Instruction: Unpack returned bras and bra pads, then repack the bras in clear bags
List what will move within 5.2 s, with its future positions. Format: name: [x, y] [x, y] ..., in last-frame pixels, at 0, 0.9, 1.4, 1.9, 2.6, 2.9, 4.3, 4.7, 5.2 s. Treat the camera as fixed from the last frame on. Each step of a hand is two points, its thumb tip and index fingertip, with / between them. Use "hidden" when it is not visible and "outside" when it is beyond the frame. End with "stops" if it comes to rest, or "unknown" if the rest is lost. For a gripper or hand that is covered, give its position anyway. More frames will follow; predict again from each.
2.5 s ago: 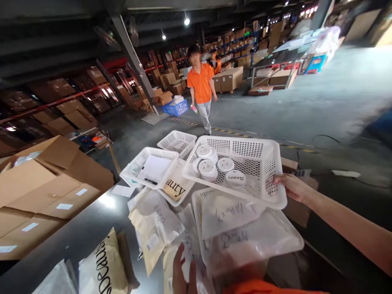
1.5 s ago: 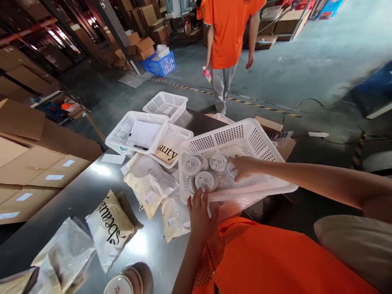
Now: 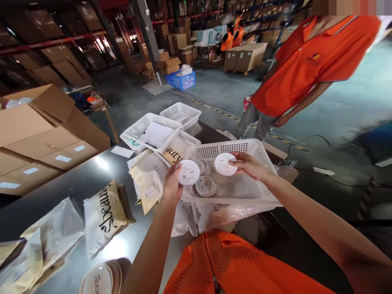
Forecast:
round white bra pad case: [187, 172] [196, 171] [193, 172] [190, 171] [190, 169] [190, 169] hidden [215, 187] [172, 203]
round white bra pad case: [226, 164] [234, 168] [237, 172] [236, 171] [232, 164] [213, 167] hidden [217, 189] [172, 204]
left hand: [183, 164]/[180, 161] [192, 166]/[185, 153] [188, 168]/[180, 156] [187, 167]/[179, 156] [184, 164]/[177, 156] [184, 162]/[180, 156] unknown
right hand: [229, 163]/[228, 156] [226, 183]/[236, 162] [228, 191]/[243, 164] [229, 190]/[241, 164] [225, 181]/[237, 160] [217, 167]/[215, 158] [224, 160]/[230, 132] [213, 150]/[213, 143] [201, 165]/[203, 156]

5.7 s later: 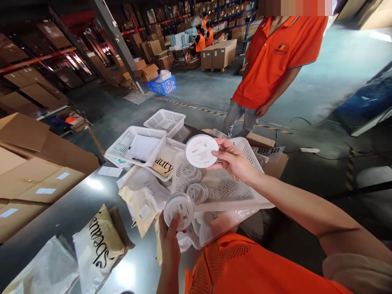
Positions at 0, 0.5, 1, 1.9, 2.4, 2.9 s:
round white bra pad case: [179, 210] [195, 203] [206, 204] [165, 238] [169, 215] [182, 227]
round white bra pad case: [179, 213] [194, 206] [205, 206] [164, 242] [168, 219] [181, 230]
round white bra pad case: [202, 151] [248, 181] [255, 189] hidden hidden hidden
left hand: [175, 213]/[170, 210] [190, 206]/[183, 197] [201, 204]/[193, 192] [161, 237]/[160, 243] [163, 215]/[163, 219] [174, 226]/[171, 221]
right hand: [213, 153]/[208, 143] [222, 169]/[214, 177] [222, 178]/[213, 183] unknown

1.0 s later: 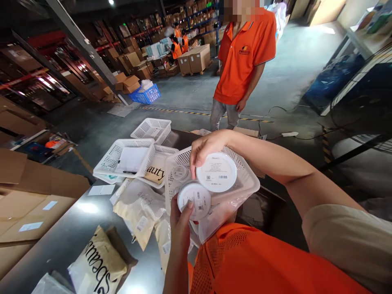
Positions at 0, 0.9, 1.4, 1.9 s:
round white bra pad case: [195, 199] [164, 244] [164, 220] [178, 228]
round white bra pad case: [194, 202] [163, 248] [164, 224] [177, 232]
left hand: [189, 200]/[182, 192] [159, 243]/[160, 250] [158, 221]/[160, 225] [170, 228]/[168, 225]

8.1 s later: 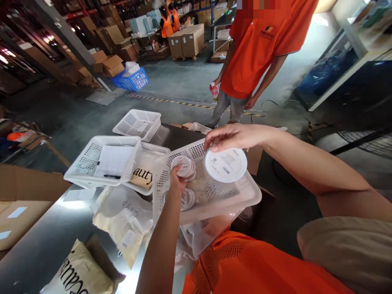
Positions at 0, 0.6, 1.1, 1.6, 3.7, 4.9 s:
round white bra pad case: [225, 162] [249, 164] [207, 162] hidden hidden hidden
stack of round white cases: [186, 198] [186, 198] [186, 198] [182, 197] hidden [207, 197]
round white bra pad case: hidden hidden hidden [169, 190] [140, 277] [172, 202]
right hand: [209, 152]/[204, 151] [224, 162]/[217, 163] [202, 160]/[206, 160] [180, 207]/[179, 191] unknown

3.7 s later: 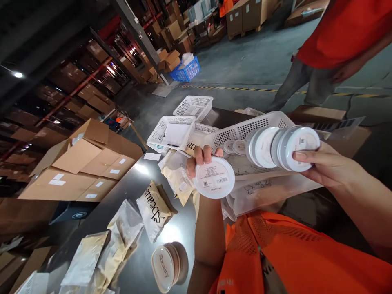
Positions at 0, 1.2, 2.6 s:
stack of round white cases: hidden [269, 154] [285, 152]
round white bra pad case: [214, 177] [231, 154] [238, 165]
left hand: [187, 162]/[205, 166] [232, 152]/[229, 143] [235, 153]/[232, 153]

